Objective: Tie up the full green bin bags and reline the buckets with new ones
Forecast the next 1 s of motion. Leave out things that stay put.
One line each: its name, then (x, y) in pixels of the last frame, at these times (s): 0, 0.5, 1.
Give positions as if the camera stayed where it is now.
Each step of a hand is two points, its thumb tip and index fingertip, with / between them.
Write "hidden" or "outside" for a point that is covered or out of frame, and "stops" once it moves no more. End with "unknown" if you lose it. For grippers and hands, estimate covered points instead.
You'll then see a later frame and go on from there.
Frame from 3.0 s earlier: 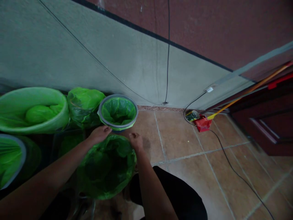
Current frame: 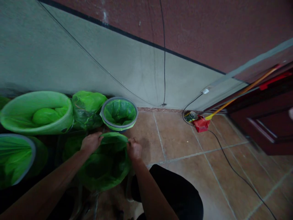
left hand: (102, 137)/(102, 137) (108, 135)/(109, 130) (112, 134)/(114, 136)
right hand: (129, 143)/(128, 142) (130, 137)/(127, 140) (128, 140)/(126, 141)

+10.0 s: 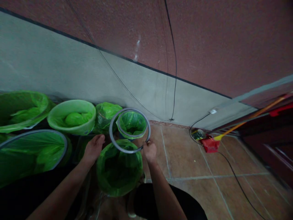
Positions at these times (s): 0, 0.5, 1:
grey plastic bin rim ring: (130, 130) (121, 166) (120, 167)
left hand: (103, 137)/(106, 138) (101, 155)/(102, 158) (100, 158)/(101, 159)
right hand: (145, 143)/(144, 144) (143, 168)/(144, 162) (141, 171)/(143, 164)

